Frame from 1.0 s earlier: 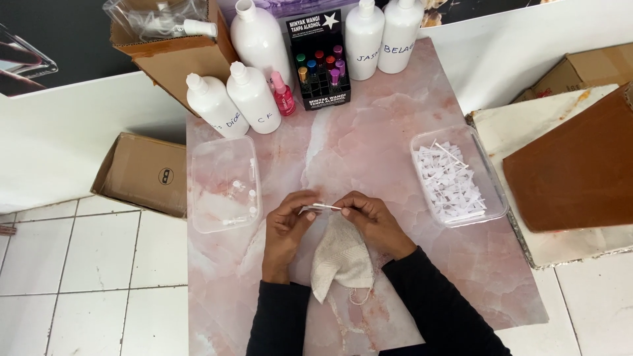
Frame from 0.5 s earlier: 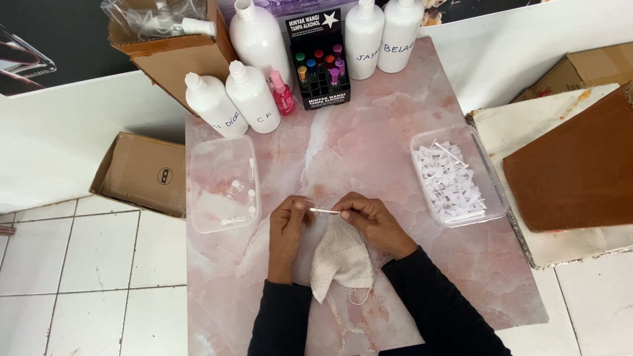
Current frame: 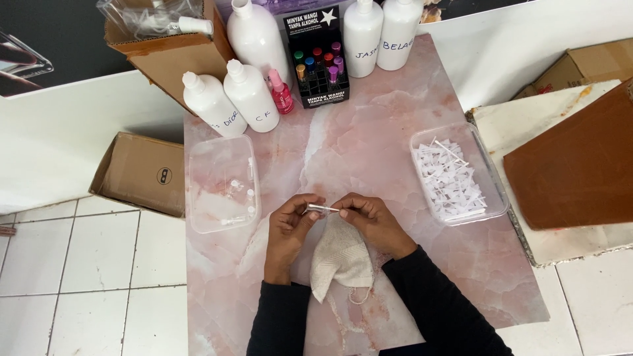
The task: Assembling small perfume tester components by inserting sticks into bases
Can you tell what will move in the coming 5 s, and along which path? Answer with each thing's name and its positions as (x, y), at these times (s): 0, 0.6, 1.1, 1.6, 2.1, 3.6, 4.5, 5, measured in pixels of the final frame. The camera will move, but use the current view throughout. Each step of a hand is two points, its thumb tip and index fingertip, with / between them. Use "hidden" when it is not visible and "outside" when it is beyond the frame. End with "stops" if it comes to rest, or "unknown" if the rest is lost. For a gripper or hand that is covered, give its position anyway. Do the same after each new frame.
white cotton swab: (324, 208) (326, 209) (322, 210) (327, 207) (322, 209) (337, 192) (362, 183) (362, 183)
small clear glass vial: (311, 208) (310, 208) (306, 208) (313, 208) (310, 209) (306, 202) (309, 212) (321, 219)
beige cloth mask: (341, 257) (341, 257) (341, 257) (341, 257) (341, 257) (341, 257) (340, 222) (336, 221)
left hand: (319, 213)/(318, 196) (314, 211)/(320, 200) (308, 207)/(310, 184) (317, 202)/(318, 204) (321, 212)/(316, 204) (322, 206)/(310, 195) (322, 216)/(310, 191) (337, 221)/(331, 203)
right hand: (338, 212)/(329, 209) (337, 212)/(330, 212) (335, 214)/(326, 211) (345, 203)/(335, 206) (336, 211)/(328, 213) (348, 201)/(344, 192) (341, 215)/(339, 208) (342, 218)/(335, 197)

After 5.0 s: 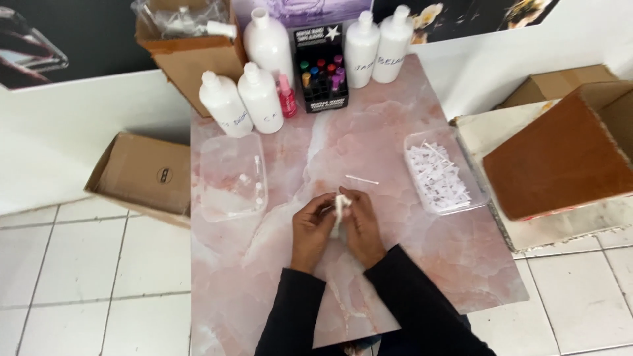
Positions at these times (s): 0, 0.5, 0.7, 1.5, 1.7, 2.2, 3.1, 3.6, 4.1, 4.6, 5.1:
small clear glass vial: (326, 210) (325, 207) (320, 205) (319, 202) (328, 203) hidden hidden (321, 209) (356, 217) (366, 212) (357, 211)
beige cloth mask: (341, 211) (336, 209) (338, 210) (355, 201) (347, 197) (331, 212) (339, 222) (339, 248) (360, 252) stops
left hand: (341, 211)/(336, 195) (336, 210)/(327, 195) (330, 207)/(322, 197) (325, 207)/(318, 193) (337, 211)/(328, 196) (329, 208)/(329, 202) (335, 212)/(334, 204) (333, 208)/(327, 200) (361, 221)/(357, 210) (351, 220)/(349, 210) (339, 218)/(335, 212)
right hand: (348, 207)/(340, 188) (337, 220)/(344, 194) (328, 224)/(349, 189) (367, 193)/(364, 186) (346, 202)/(341, 191) (338, 216)/(333, 204) (341, 215)/(338, 201) (344, 229)/(337, 234) (356, 220)/(353, 206) (359, 215)/(362, 201) (354, 217)/(355, 202)

